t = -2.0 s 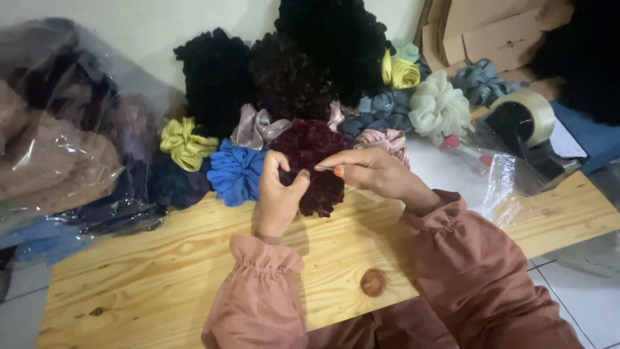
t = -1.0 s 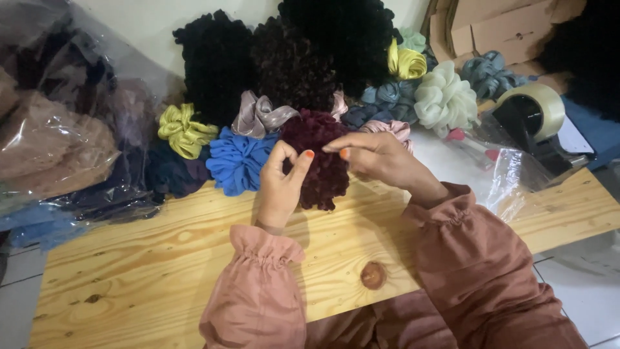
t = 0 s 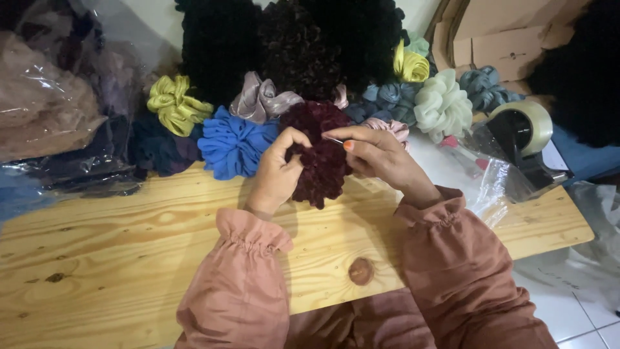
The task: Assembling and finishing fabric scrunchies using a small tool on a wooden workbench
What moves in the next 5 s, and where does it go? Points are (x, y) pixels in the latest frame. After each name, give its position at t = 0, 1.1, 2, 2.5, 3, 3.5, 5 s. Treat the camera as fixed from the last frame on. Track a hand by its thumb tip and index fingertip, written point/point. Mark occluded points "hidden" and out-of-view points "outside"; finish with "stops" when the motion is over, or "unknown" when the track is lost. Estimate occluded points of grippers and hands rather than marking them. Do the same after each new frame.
small thin metal tool: (335, 141) (332, 152) (329, 157) (331, 148) (340, 155) (331, 160) (340, 149)
left hand: (303, 152)/(312, 144) (309, 145)/(292, 142) (305, 160)/(294, 130) (308, 161)/(309, 154) (315, 158)/(300, 158) (306, 145)/(296, 159) (302, 159)/(284, 143)
right hand: (349, 144)/(328, 135) (344, 155)/(327, 151) (343, 160)/(326, 146) (342, 152)/(328, 145) (348, 157)/(332, 151) (343, 160)/(325, 150) (352, 152)/(333, 146)

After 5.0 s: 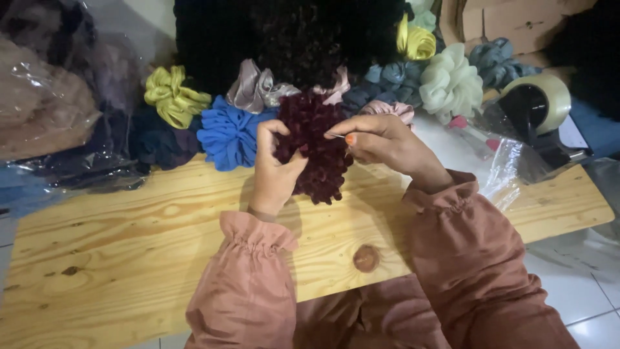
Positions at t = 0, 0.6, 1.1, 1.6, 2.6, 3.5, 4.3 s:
maroon ruffled scrunchie: (313, 145) (318, 149) (316, 141) (315, 145) (317, 164) (312, 161) (310, 146)
small thin metal tool: (338, 136) (345, 135) (338, 134) (347, 131) (337, 136) (328, 146) (340, 142)
left hand: (301, 147)/(281, 131) (316, 140)/(307, 149) (312, 153)/(300, 146) (321, 151)/(288, 119) (291, 150)/(303, 145) (288, 150)/(290, 140) (296, 143)/(286, 119)
right hand: (351, 137)/(331, 132) (357, 139)/(330, 133) (351, 136)/(329, 132) (357, 136)/(333, 134) (351, 141)/(330, 136) (341, 148)/(323, 148) (354, 144)/(331, 137)

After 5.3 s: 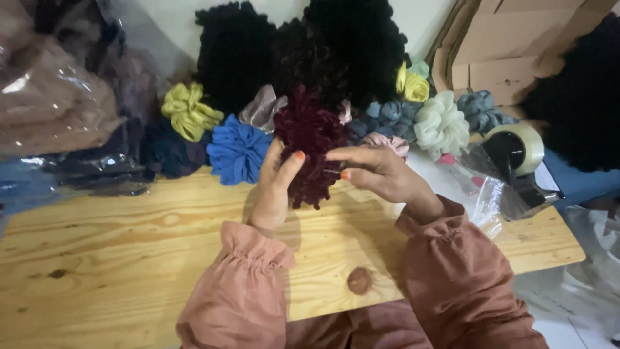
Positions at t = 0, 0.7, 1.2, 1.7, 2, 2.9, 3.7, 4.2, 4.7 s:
small thin metal tool: (333, 172) (331, 143) (326, 153) (325, 148) (331, 145) (347, 136) (332, 143) (338, 142) (333, 143)
left hand: (303, 148)/(299, 130) (303, 156)/(299, 140) (304, 151)/(295, 139) (309, 158)/(299, 145) (302, 157)/(285, 134) (296, 161)/(308, 146) (306, 152)/(292, 147) (308, 160)/(311, 151) (319, 162)/(307, 157)
right hand: (343, 172)/(323, 153) (346, 146)/(326, 141) (338, 155)/(319, 140) (338, 151)/(321, 148) (344, 148)/(327, 141) (361, 141)/(338, 131) (346, 147)/(328, 142) (351, 142)/(332, 137) (345, 146)/(326, 139)

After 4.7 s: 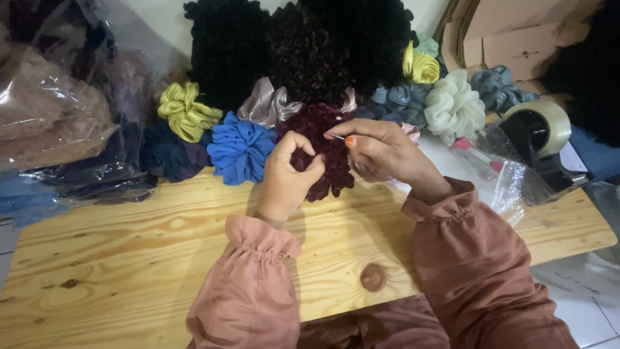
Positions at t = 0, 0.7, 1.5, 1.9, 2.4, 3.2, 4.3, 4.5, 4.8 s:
small thin metal tool: (337, 137) (343, 124) (341, 143) (330, 147) (344, 135) (333, 143) (334, 142) (334, 141) (348, 140)
left hand: (324, 157)/(311, 153) (314, 153)/(301, 115) (305, 149)/(289, 146) (304, 150)/(297, 131) (302, 154)/(292, 108) (315, 150)/(303, 146) (311, 162)/(323, 151) (311, 163)/(324, 154) (311, 147)/(306, 158)
right hand: (350, 139)/(329, 133) (357, 130)/(339, 120) (351, 143)/(330, 138) (345, 148)/(325, 140) (357, 136)/(338, 128) (348, 148)/(329, 143) (347, 147)/(326, 142) (347, 146)/(327, 145) (359, 140)/(341, 135)

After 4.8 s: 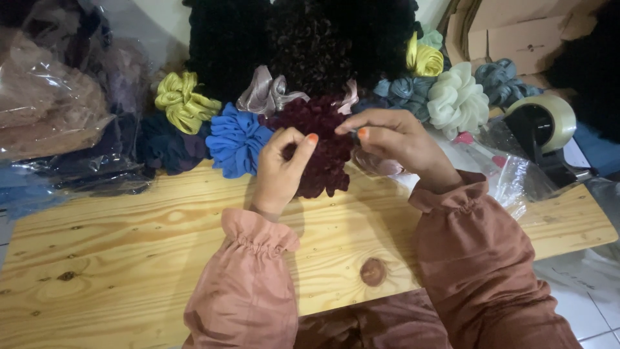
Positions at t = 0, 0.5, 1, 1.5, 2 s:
small thin metal tool: (352, 133) (337, 143) (351, 137) (339, 133) (338, 135)
left hand: (313, 139)/(308, 151) (315, 148)/(301, 102) (320, 151)/(320, 141) (327, 159)/(319, 156) (316, 154)/(303, 133)
right hand: (363, 133)/(344, 128) (352, 146)/(331, 139) (364, 135)/(344, 134) (353, 133)/(332, 135) (348, 134)/(334, 141)

